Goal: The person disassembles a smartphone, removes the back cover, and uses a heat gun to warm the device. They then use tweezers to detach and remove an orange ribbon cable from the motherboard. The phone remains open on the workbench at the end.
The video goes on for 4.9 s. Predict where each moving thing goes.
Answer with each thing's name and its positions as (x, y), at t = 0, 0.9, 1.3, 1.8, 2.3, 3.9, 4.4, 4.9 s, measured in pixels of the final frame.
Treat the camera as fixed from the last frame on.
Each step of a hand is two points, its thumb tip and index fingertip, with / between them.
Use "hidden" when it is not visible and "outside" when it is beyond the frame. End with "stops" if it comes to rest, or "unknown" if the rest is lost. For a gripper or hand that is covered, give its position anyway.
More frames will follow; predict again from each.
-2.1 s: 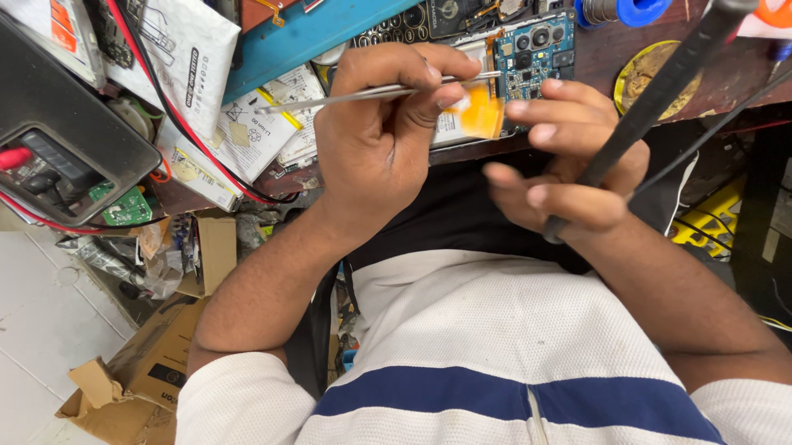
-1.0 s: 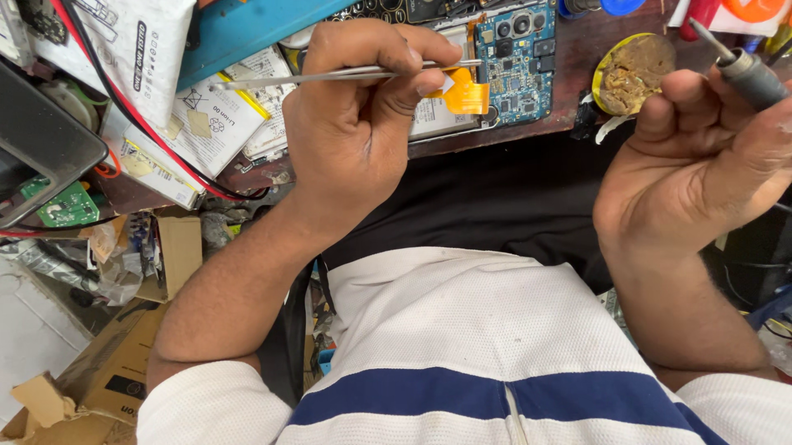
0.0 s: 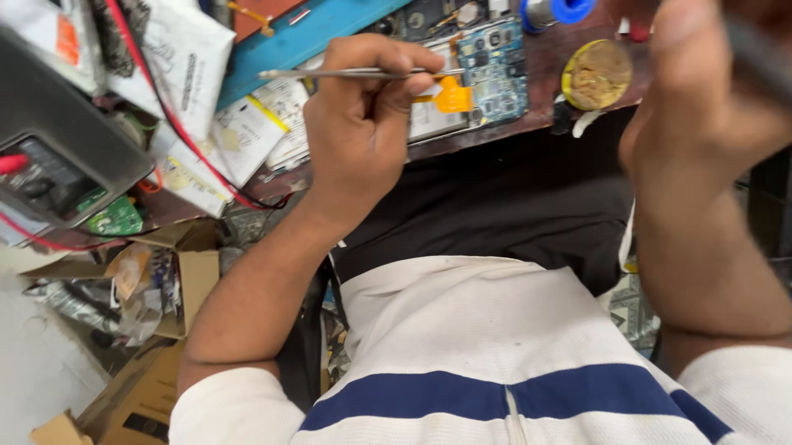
metal angled tweezers: (361, 74) (351, 75) (351, 74) (349, 73) (327, 70) (249, 202) (188, 186) (244, 192)
black soldering iron: (757, 56) (577, 166) (572, 165) (573, 165) (644, 151) hidden hidden hidden
left hand: (420, 73)/(394, 71) (415, 77)/(388, 67) (418, 79)/(391, 61) (416, 78)/(392, 62) (395, 74)/(362, 61) (327, 106)/(312, 93) (262, 159)/(201, 105) (311, 200)/(284, 164)
right hand: outside (510, 115)/(530, 121) (510, 114)/(529, 119) (512, 113)/(529, 120) (582, 86)/(611, 87) unknown

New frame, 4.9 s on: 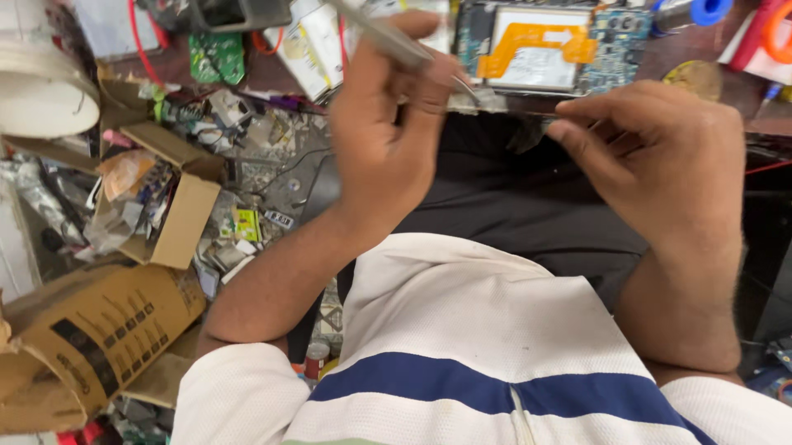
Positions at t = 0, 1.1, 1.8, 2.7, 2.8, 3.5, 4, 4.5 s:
metal angled tweezers: (398, 44) (528, 168) (540, 197) (528, 184) (525, 184) (515, 184) (549, 180) (611, 183)
opened smartphone with blue circuit board: (551, 49) (544, 48) (538, 63) (535, 64) (534, 66) (529, 74) (527, 77) (523, 65)
left hand: (456, 72)/(442, 35) (493, 123)/(482, 32) (490, 135)/(495, 41) (486, 133)/(494, 42) (486, 133)/(494, 42) (491, 126)/(486, 65) (495, 131)/(489, 64) (502, 107)/(480, 70)
right hand: (555, 129)/(575, 102) (508, 149)/(520, 123) (528, 163)/(528, 153) (515, 155)/(516, 144) (510, 155)/(513, 145) (501, 154)/(503, 148) (527, 152)/(533, 143) (636, 196)/(623, 157)

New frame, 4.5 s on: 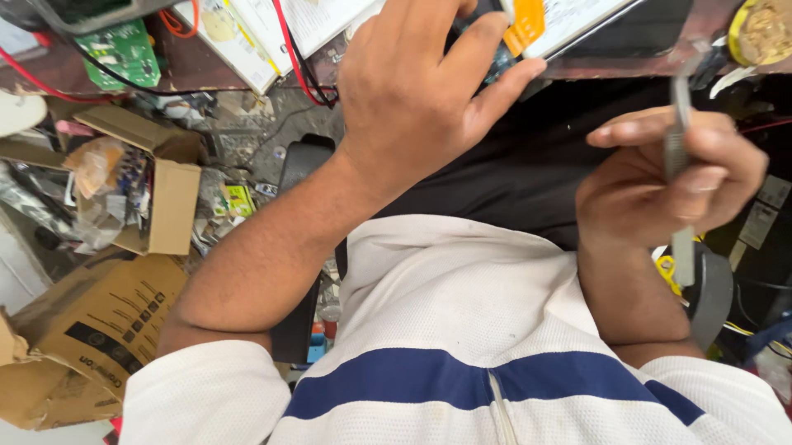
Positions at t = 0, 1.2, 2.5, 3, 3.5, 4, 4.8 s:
metal angled tweezers: (679, 167) (765, 185) (753, 171) (760, 175) (772, 215) outside (791, 253)
orange ribbon cable: (526, 17) (693, 236) (647, 218) (650, 221) (654, 236) (682, 203) (708, 202)
opened smartphone with blue circuit board: (563, 12) (632, 56) stops
left hand: (527, 73)/(495, 23) (544, 157)/(573, 177) (546, 168)/(560, 193) (546, 164)/(554, 192) (543, 160)/(561, 187) (638, 232)/(584, 199) (563, 193)/(552, 215)
right hand: (718, 186)/(699, 128) (647, 186)/(732, 180) (636, 151)/(731, 167) (638, 160)/(739, 176) (648, 173)/(756, 200) (688, 173)/(776, 222) (725, 171)/outside

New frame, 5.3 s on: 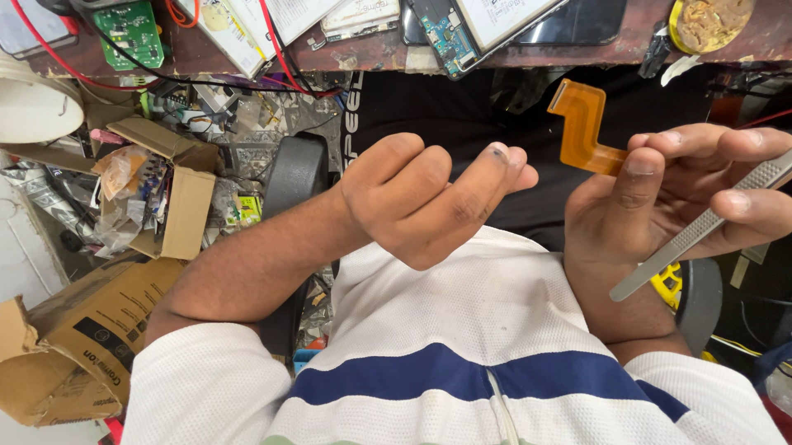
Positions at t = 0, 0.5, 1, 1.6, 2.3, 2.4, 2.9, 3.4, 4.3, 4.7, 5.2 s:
metal angled tweezers: (715, 218) (714, 212) (710, 213) (704, 212) (706, 203) (718, 193) (716, 177) (705, 171) (688, 164) (624, 158) (633, 146)
orange ribbon cable: (598, 158) (594, 157) (591, 158) (590, 155) (588, 154) (588, 154) (555, 150) (521, 138) (536, 129) (526, 118) hidden
left hand: (506, 156)/(504, 146) (509, 157)/(502, 141) (511, 160)/(508, 159) (494, 169)/(509, 170) (492, 152)/(487, 205) (517, 155)/(532, 167) (515, 140)/(519, 141) (478, 131)/(480, 138) (503, 139)/(460, 110) (485, 113)/(493, 93) unknown
right hand: (646, 145)/(719, 180) (639, 140)/(713, 179) (636, 144)/(709, 173) (641, 137)/(704, 154) (631, 142)/(707, 171) (630, 142)/(713, 174) (646, 152)/(702, 163) (584, 150)/(663, 183) (582, 135)/(646, 162) (533, 153)/(588, 165) (559, 112)/(607, 123)

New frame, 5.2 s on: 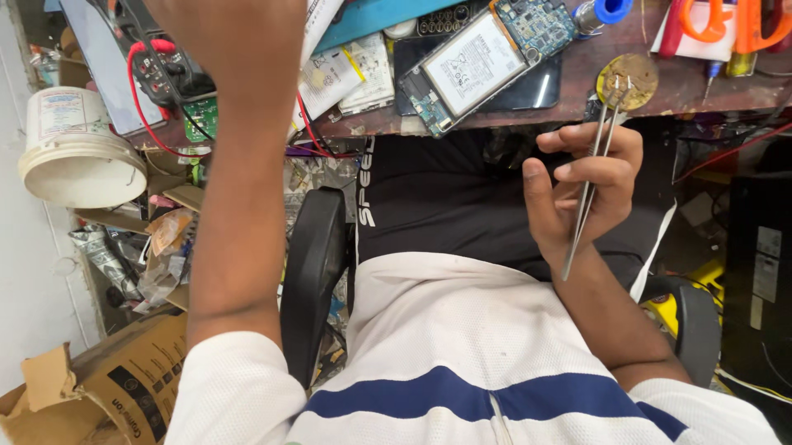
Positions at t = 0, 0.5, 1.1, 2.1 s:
metal angled tweezers: (590, 183) (633, 182) (604, 161) (597, 174)
right hand: (529, 159)/(567, 166) (649, 180)/(627, 131) (570, 130)/(583, 113) (554, 137)/(560, 131)

